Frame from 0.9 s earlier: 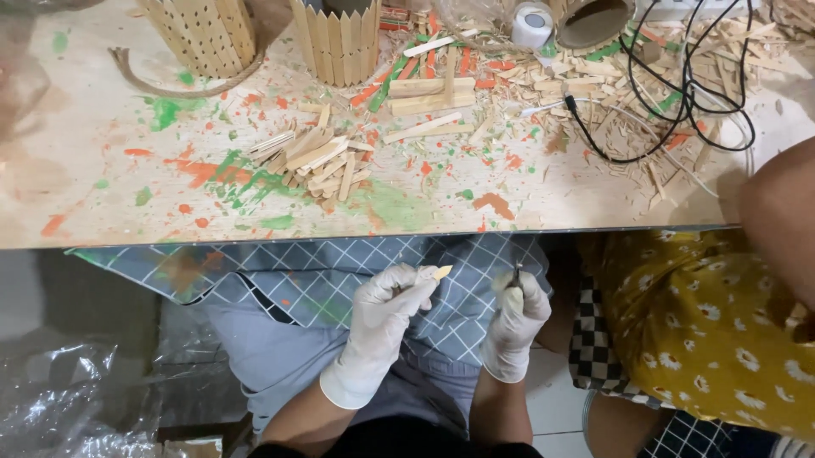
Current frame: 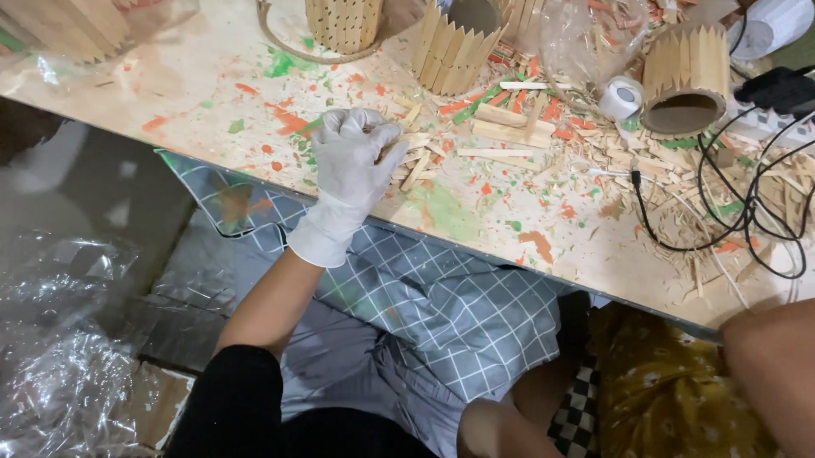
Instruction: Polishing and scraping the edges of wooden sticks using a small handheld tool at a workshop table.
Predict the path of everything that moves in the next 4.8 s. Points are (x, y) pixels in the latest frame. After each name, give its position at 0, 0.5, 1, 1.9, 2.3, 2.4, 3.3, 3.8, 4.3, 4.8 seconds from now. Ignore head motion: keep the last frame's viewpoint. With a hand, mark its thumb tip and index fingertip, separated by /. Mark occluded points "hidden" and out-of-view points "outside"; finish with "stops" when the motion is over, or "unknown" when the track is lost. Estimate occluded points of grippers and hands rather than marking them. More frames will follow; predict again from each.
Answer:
long flat wooden stick: (497, 153) (497, 153) (499, 152) (607, 265) (604, 268) (608, 268) (596, 267) (600, 267) (600, 268) (591, 269)
black utility knife: hidden hidden hidden (599, 306) (594, 306) (594, 306) (598, 306) (588, 305) (591, 297) (580, 296)
left hand: (411, 141)/(399, 134) (476, 194)/(471, 188) (466, 161)/(471, 155) (573, 250)/(564, 259) (565, 253)/(567, 254) (571, 246)/(574, 246) (567, 266)/(553, 260) (573, 270)/(562, 261) (575, 268)/(578, 267) (568, 272)/(572, 265)

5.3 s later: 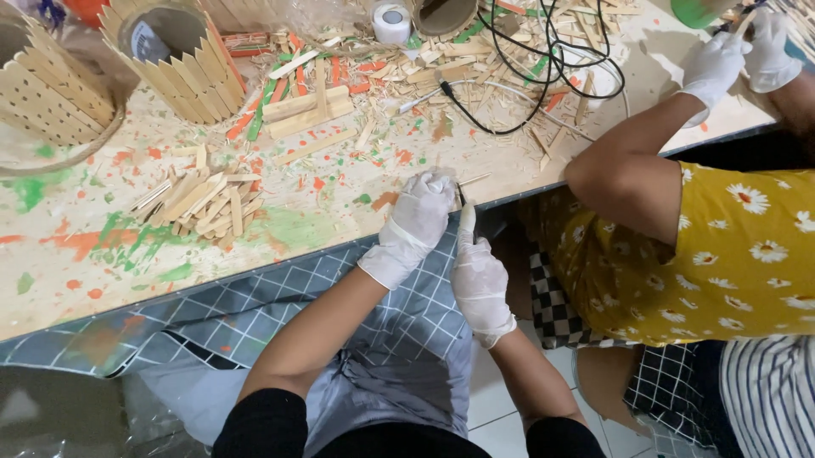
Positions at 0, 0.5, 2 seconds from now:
long flat wooden stick: (460, 184) (464, 181) (372, 305)
black utility knife: (465, 210) (472, 210) (440, 245)
left hand: (448, 196)/(447, 190) (451, 186)/(450, 182) (341, 328)/(340, 345)
right hand: (477, 256)/(471, 208) (482, 244)/(477, 210) (417, 283)/(415, 251)

